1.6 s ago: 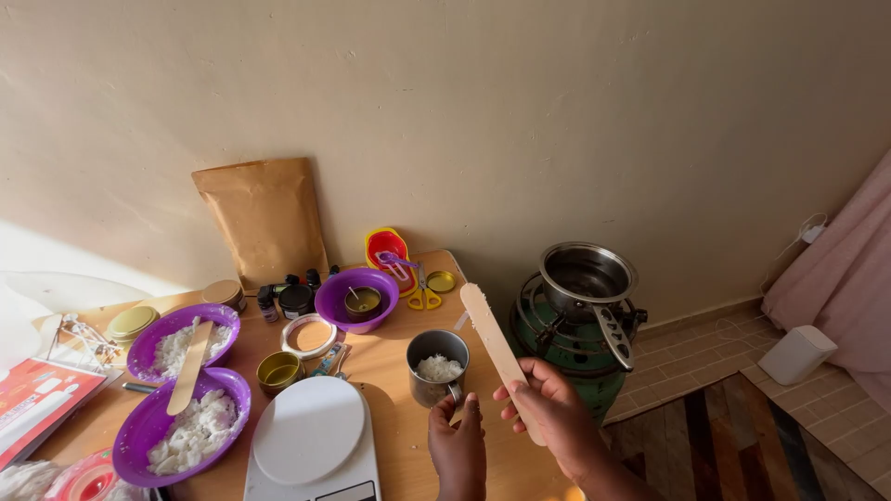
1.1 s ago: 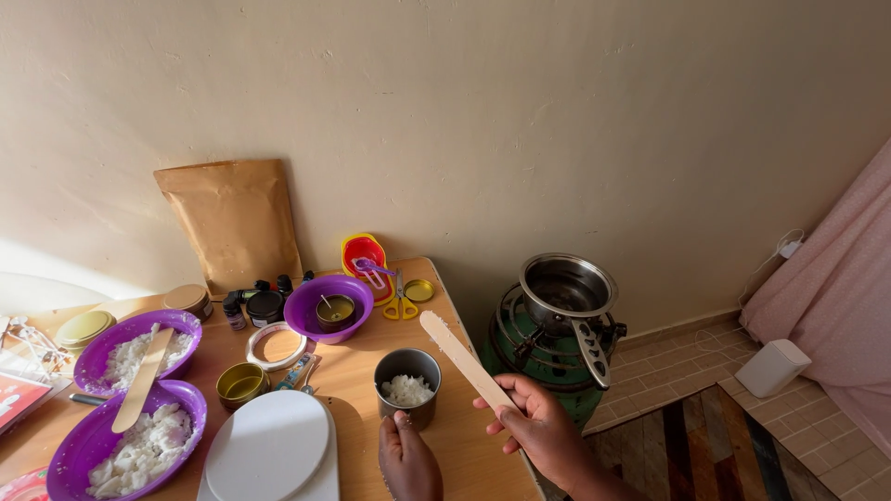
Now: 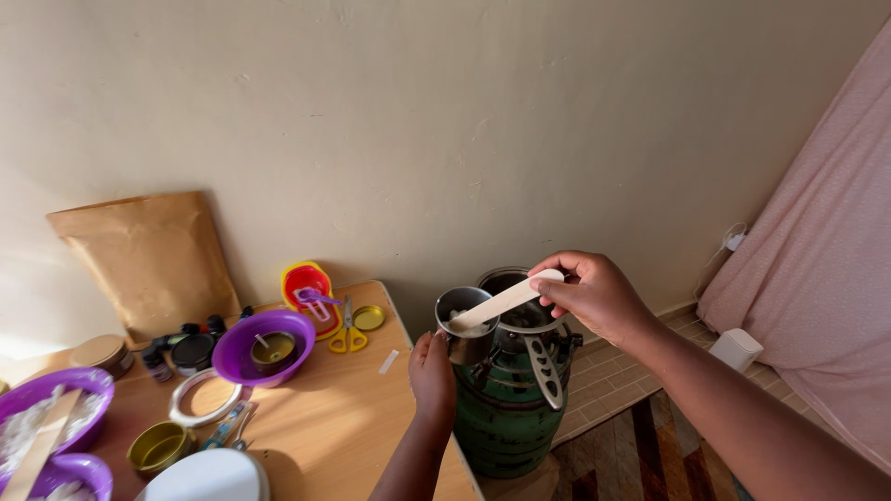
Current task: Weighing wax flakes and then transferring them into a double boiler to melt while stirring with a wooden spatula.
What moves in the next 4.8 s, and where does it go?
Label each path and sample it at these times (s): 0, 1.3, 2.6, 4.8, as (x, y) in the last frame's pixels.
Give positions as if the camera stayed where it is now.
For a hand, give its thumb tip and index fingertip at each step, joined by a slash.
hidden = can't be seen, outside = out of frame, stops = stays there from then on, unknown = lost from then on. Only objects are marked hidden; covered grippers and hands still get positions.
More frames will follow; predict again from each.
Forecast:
small metal cup with handle: (466, 323) (524, 294) (510, 286) (512, 299)
wooden spatula: (504, 302) (537, 266) (532, 276) (499, 319)
left hand: (438, 335)/(450, 352) (495, 269)/(498, 283) (478, 255)/(474, 262) unknown
right hand: (537, 286)/(529, 281) (544, 264)/(544, 259) (501, 283)/(510, 241) (561, 359)/(550, 326)

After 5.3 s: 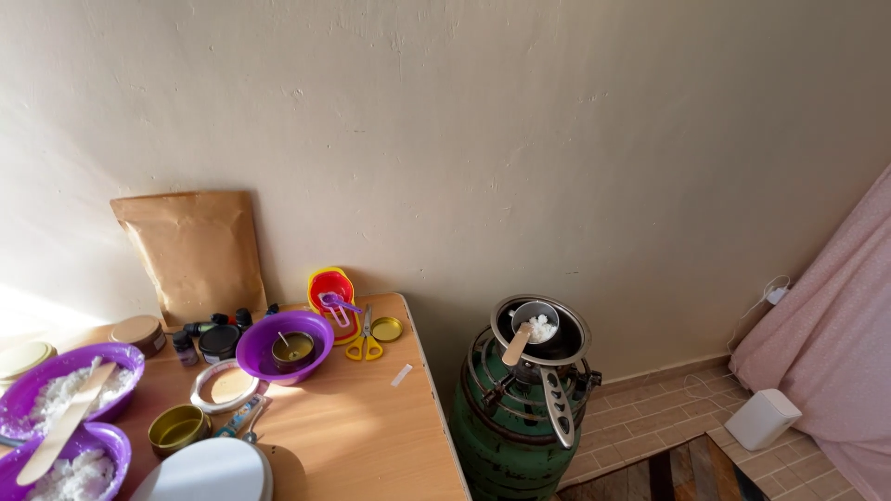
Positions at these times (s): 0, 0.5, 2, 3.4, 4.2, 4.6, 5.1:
wooden spatula: (518, 342) (518, 342) (535, 293) (534, 297) (542, 310) (548, 322) (566, 320)

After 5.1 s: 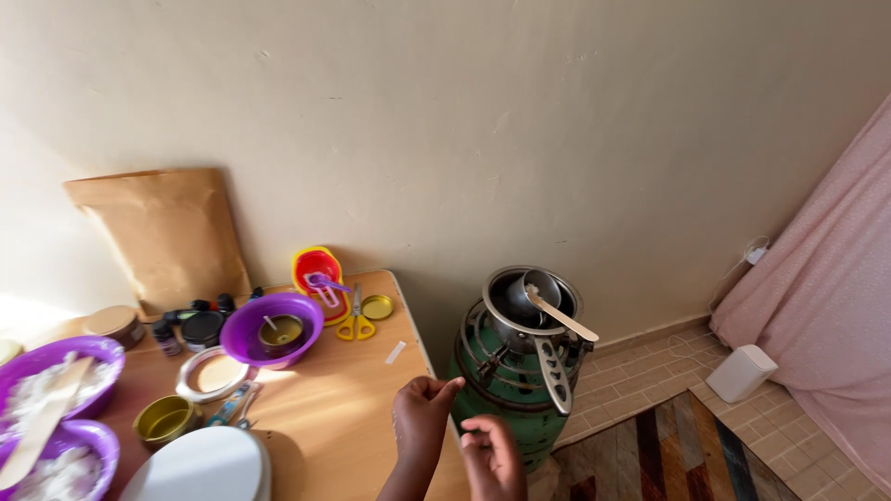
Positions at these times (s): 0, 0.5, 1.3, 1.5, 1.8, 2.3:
left hand: (458, 383)/(447, 404) (407, 407)/(397, 455) (384, 380)/(388, 435) (388, 381)/(381, 430) (407, 387)/(396, 441) (418, 401)/(416, 448)
right hand: (465, 448)/(463, 428) (412, 479)/(409, 469) (392, 448)/(390, 446) (389, 449)/(387, 448) (401, 452)/(402, 450) (432, 468)/(426, 470)

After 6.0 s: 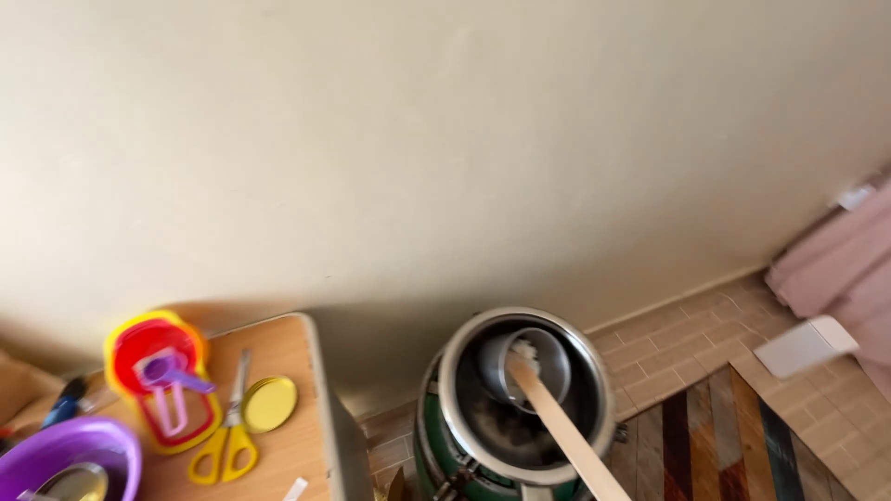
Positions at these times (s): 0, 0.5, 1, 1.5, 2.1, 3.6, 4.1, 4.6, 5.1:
wooden spatula: (568, 437) (568, 437) (568, 437) (568, 437) (629, 275) (607, 289) (613, 280) (600, 248) (595, 239)

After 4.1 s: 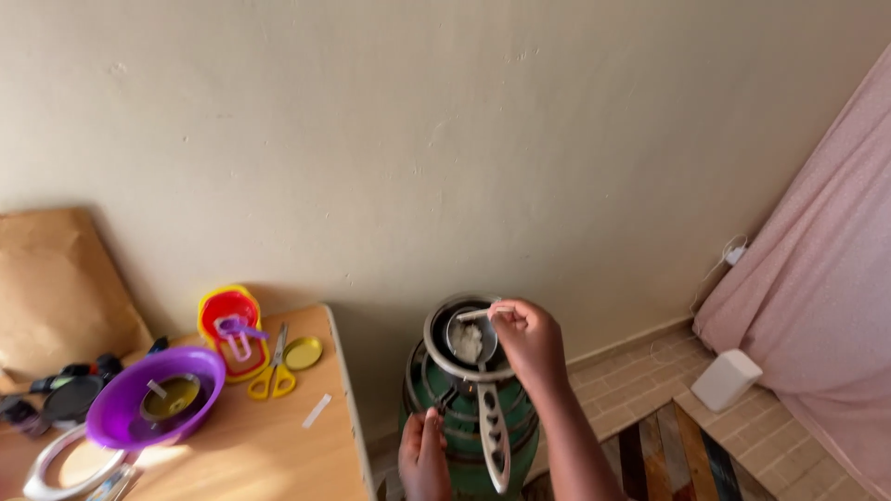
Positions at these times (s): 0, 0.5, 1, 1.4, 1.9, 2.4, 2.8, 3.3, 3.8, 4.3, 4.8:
small metal cup with handle: (471, 337) (471, 337) (471, 337) (480, 286) (472, 294) (471, 290) (472, 302) (474, 290) stops
wooden spatula: (483, 313) (479, 267) (479, 246) (485, 247) (497, 248) (496, 254) (494, 265) (489, 263) (482, 273) (478, 282) (483, 272)
left hand: (427, 412)/(441, 422) (457, 333)/(448, 327) (453, 321)/(451, 317) (471, 324)/(453, 324) (463, 350)/(443, 350) (457, 342)/(447, 344) (443, 331)/(442, 330) (456, 322)/(452, 327) (448, 321)/(450, 322) stops
right hand: (493, 318)/(491, 313) (483, 274)/(483, 279) (483, 264)/(481, 272) (486, 263)/(484, 270) (499, 262)/(498, 265) (504, 267)/(503, 269) (503, 287)/(502, 280) (503, 284)/(498, 283) (496, 292)/(497, 291) (484, 299)/(484, 297) (493, 300)/(494, 293)

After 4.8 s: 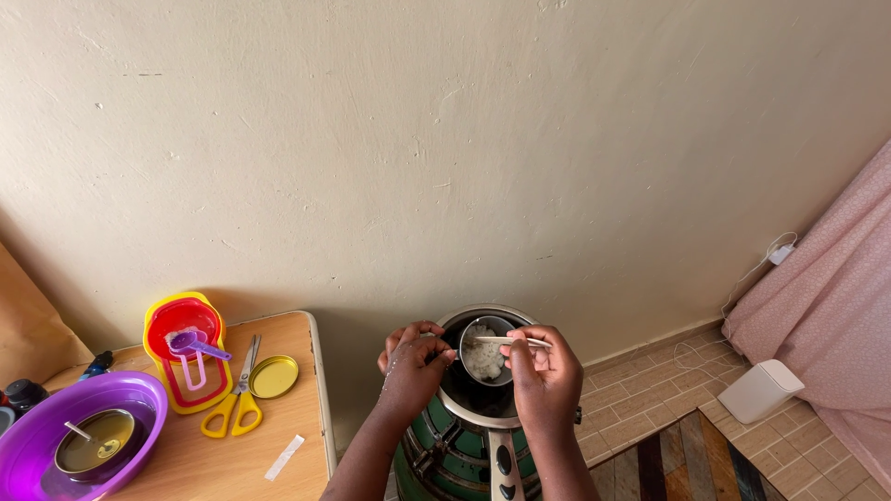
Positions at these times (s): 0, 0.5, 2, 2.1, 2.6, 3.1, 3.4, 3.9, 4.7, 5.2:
wooden spatula: (510, 341) (517, 358) (512, 344) (511, 344) (532, 343) (529, 355) (511, 345) (515, 341) (519, 346) (519, 338)
right hand: (514, 346)/(515, 335) (527, 348)/(525, 348) (510, 345)/(511, 340) (512, 345)/(513, 339) (549, 341)/(552, 341) (552, 339)/(554, 340) (520, 339)/(525, 337) (528, 340)/(534, 336) (523, 347)/(526, 343) (519, 343)/(525, 337)

